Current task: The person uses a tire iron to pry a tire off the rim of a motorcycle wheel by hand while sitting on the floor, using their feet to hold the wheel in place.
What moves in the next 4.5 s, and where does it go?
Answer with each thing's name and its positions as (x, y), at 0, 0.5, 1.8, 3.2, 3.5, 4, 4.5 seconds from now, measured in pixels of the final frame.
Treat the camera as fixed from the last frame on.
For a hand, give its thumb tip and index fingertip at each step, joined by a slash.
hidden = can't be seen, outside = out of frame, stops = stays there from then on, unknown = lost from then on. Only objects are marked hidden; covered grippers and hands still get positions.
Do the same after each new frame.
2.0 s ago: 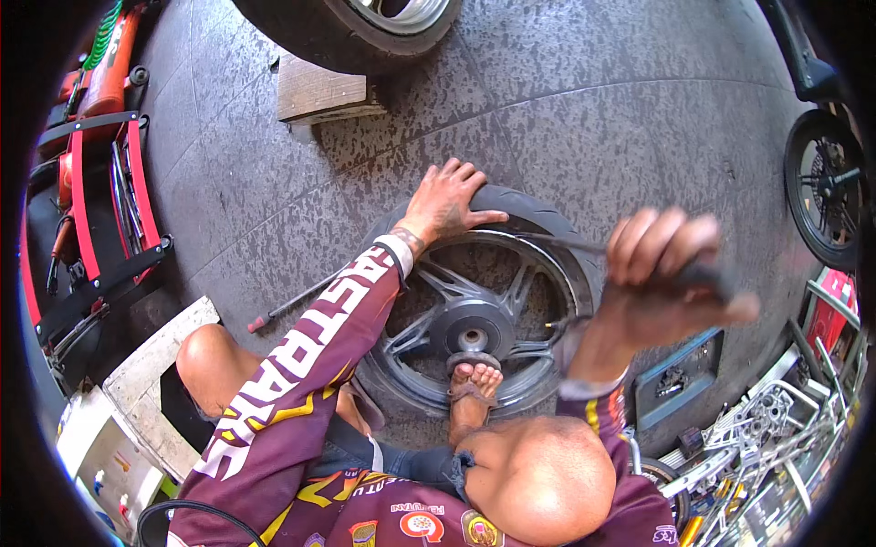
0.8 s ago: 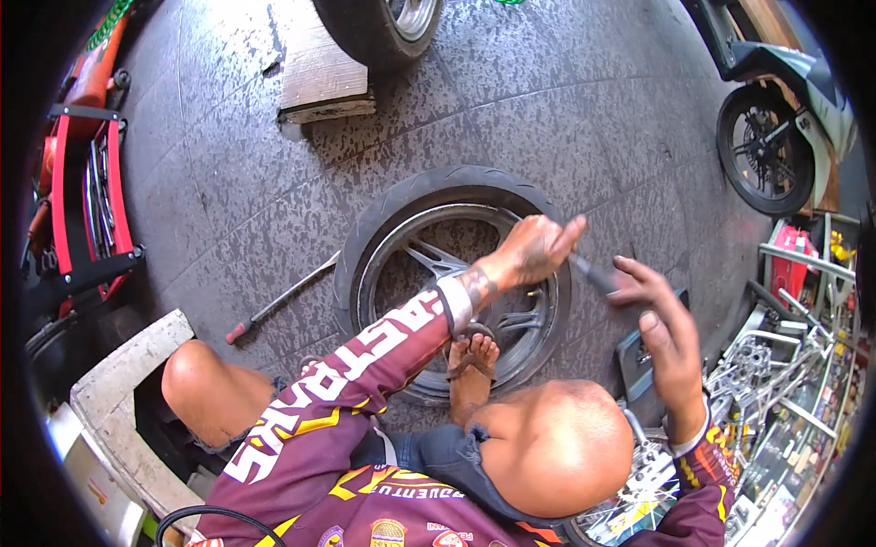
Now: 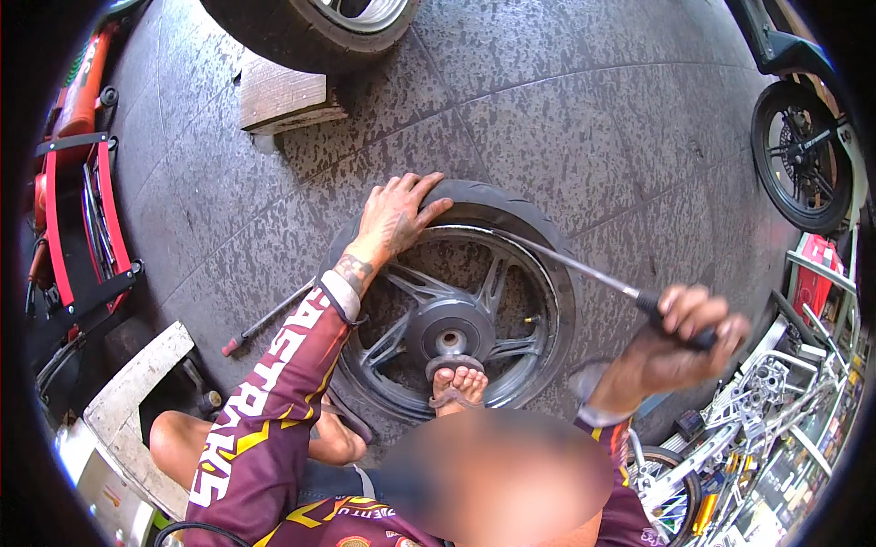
tire iron with red and black handle: (595, 275) (545, 333) (479, 336) (489, 307) stops
tire iron with red and black handle: (276, 313) (276, 313) (276, 313) (276, 313) (261, 319) (181, 305) (506, 339)
left hand: (448, 204)/(437, 174) (449, 194)/(440, 174) (433, 226)/(421, 173) (291, 168)/(292, 151) (281, 290)/(272, 267) (172, 240)/(176, 238) (431, 266)/(462, 268)
right hand: (737, 336)/(721, 330) (598, 429)/(593, 409) (453, 384)/(472, 369) (516, 306)/(518, 297) (471, 295)/(468, 282) (401, 346)/(387, 330) (673, 453)/(690, 355)

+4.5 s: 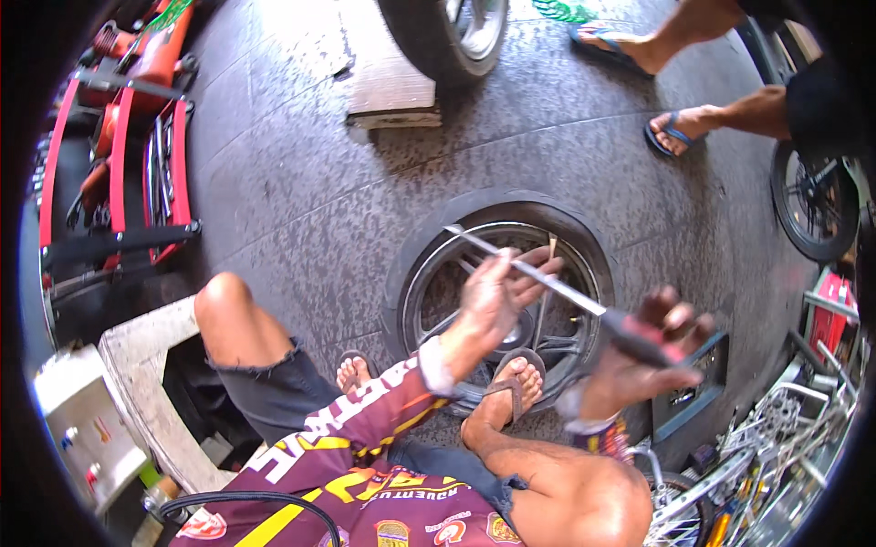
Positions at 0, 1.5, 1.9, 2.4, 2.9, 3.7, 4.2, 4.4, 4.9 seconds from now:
tire iron with red and black handle: (568, 291) (402, 115) (360, 150) (346, 146) (311, 68) (304, 75) (494, 123) (524, 139) (399, 95)
motorcycle wheel with gray rim and black tire: (501, 304) (497, 313) (492, 317) (486, 322) (488, 325) (495, 323) (503, 316) (502, 318) (498, 320)
left hand: (503, 244)/(526, 250) (429, 230)/(433, 213) (428, 229)/(430, 214) (422, 221)/(416, 227) (420, 221)/(415, 221) (421, 214)/(421, 221) (451, 194)/(445, 201) (447, 199)/(443, 207) (443, 201)/(440, 208)
right hand: (706, 392)/(709, 314) outside (320, 69)/(346, 61) (311, 71)/(318, 66) (323, 77)/(336, 70) (324, 93)/(336, 75) (512, 22)/(512, 26) (551, 33)/(550, 39) (387, 51)/(387, 52)

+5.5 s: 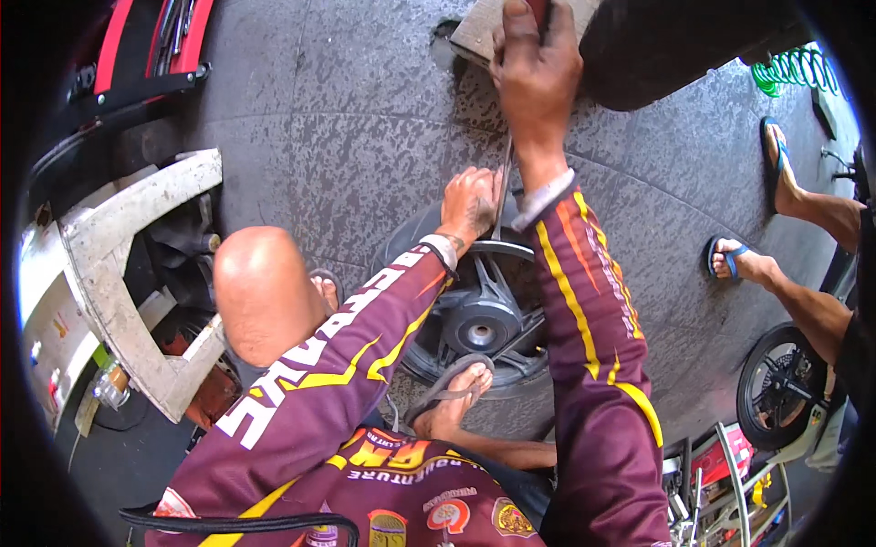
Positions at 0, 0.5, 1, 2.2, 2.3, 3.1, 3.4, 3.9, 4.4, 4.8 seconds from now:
tire iron with red and black handle: (509, 144) (495, 126) (513, 208) (646, 175) (643, 169) (670, 413) (638, 411) (645, 397) (645, 367) (660, 408)
motorcycle wheel with gray rim and black tire: (480, 315) (479, 313) (480, 311) (492, 307) (492, 309) (484, 300) (488, 299) (491, 304) (502, 318) (501, 318)
left hand: (499, 180)/(492, 188) (473, 185)/(468, 193) (476, 181)/(469, 188) (505, 187)/(496, 187) (504, 188)/(495, 188) (508, 172)/(494, 162) (543, 211)/(536, 190) (609, 325)/(600, 309) (599, 321)/(592, 310) (598, 319)/(592, 309)
right hand: (507, 1)/outside outside/(482, 0) (579, 178)/(589, 94) (735, 117)/(715, 105) (726, 111)/(710, 99) (738, 448)/(738, 425) (693, 455)/(690, 441) (693, 434)/(690, 422) (697, 379)/(691, 370) (690, 428)/(686, 411)

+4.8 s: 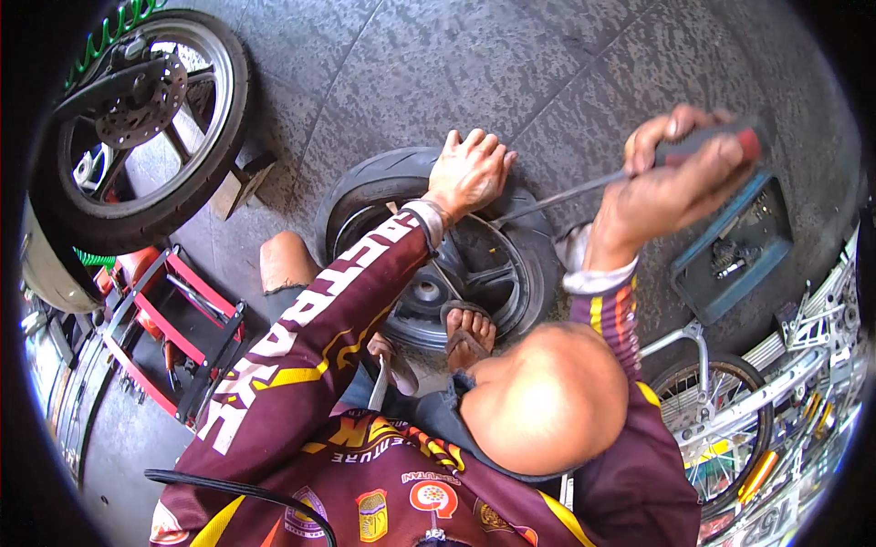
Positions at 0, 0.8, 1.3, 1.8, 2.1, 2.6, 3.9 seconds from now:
tire iron with red and black handle: (446, 280) (446, 280) (433, 243) (438, 297) (405, 328) (297, 183) (302, 315)
tire iron with red and black handle: (612, 179) (630, 264) (605, 296) (592, 299) (630, 252) (609, 142) (509, 387)
left hand: (514, 161)/(500, 161) (523, 152)/(506, 152) (479, 280)/(478, 264) (474, 301)/(477, 276) (432, 292)/(434, 282) (306, 154)/(321, 201) (235, 367)/(290, 360)
right hand: (733, 139)/(708, 116) (756, 342)/(742, 273) (715, 399)/(707, 339) (687, 410)/(700, 346) (758, 329)/(744, 281) (716, 72)/(692, 68) (553, 480)/(524, 442)

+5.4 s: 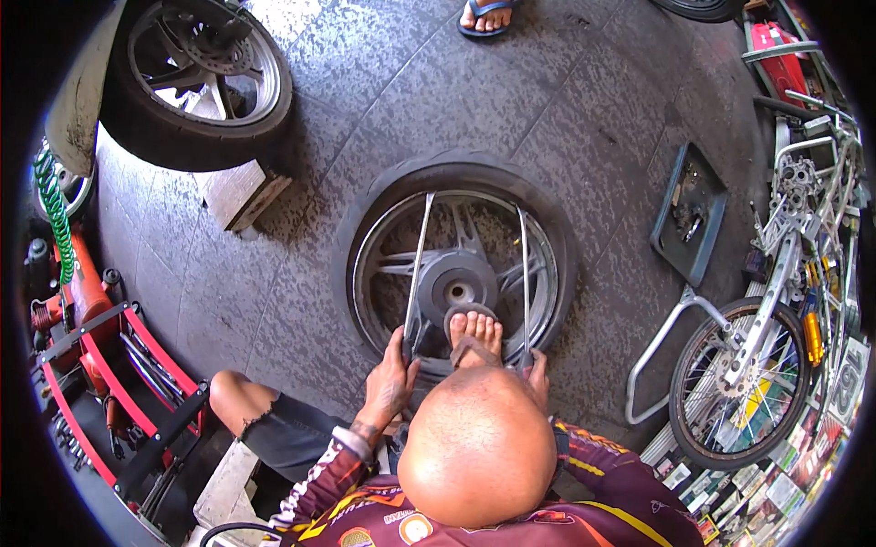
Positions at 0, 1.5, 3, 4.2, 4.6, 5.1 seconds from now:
tire iron with red and black handle: (415, 283) (459, 279) (447, 271) stops
tire iron with red and black handle: (526, 290) (614, 328) (657, 314) (630, 313) (630, 315) (606, 342)
left hand: (418, 365)/(397, 331) (471, 343)/(451, 331) (375, 171)/(374, 166) (381, 163)/(373, 176) (377, 166)/(366, 186) (383, 160)/(372, 182)
right hand: (509, 368)/(530, 354) (612, 396)/(619, 385) (698, 329)/(695, 329) (672, 326)/(662, 315) (670, 333)/(661, 318) (638, 389)/(627, 359)

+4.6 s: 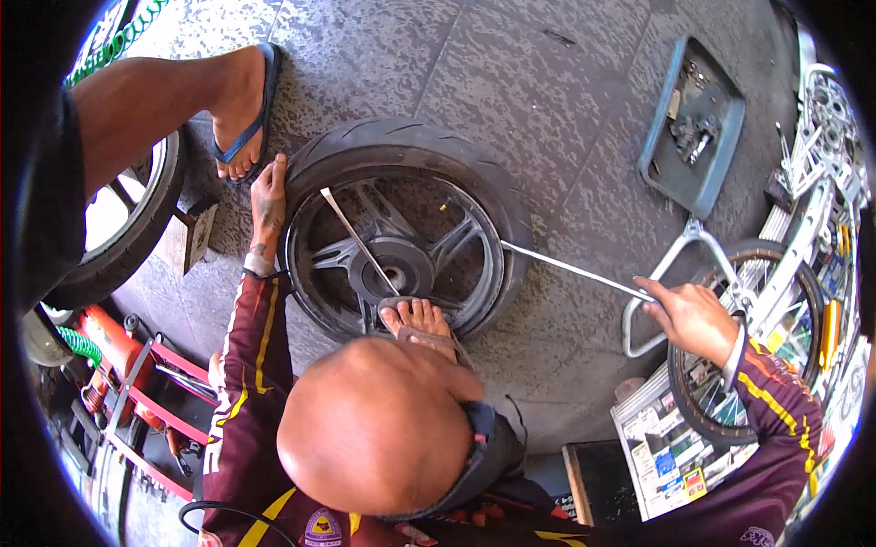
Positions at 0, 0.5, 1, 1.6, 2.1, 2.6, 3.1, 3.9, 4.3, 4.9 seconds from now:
tire iron with red and black handle: (605, 282) (566, 322) (536, 333) (602, 238) (603, 211) (606, 255) (602, 250) (606, 236) (599, 211) (608, 221)
motorcycle wheel with gray rim and black tire: (400, 249) (403, 244) (401, 243) (404, 246) (407, 250) (405, 244) (404, 249) (404, 245) (403, 247) (421, 236)
left hand: (284, 156)/(289, 171) (283, 151)/(289, 168) (283, 147)/(287, 163) (283, 147)/(285, 164) (289, 144)/(301, 153) (298, 136)/(304, 144) (300, 137)/(301, 153) (310, 130)/(313, 144) (295, 141)/(304, 146) (511, 200)/(488, 160)
right hand: (653, 313)/(646, 287) (594, 386)/(590, 344) (542, 404)/(551, 372) (647, 253)/(656, 253) (645, 203)/(651, 203) (651, 279)/(630, 255) (642, 262)/(615, 242) (656, 251)/(631, 233) (643, 207)/(623, 200) (641, 222)/(645, 222)

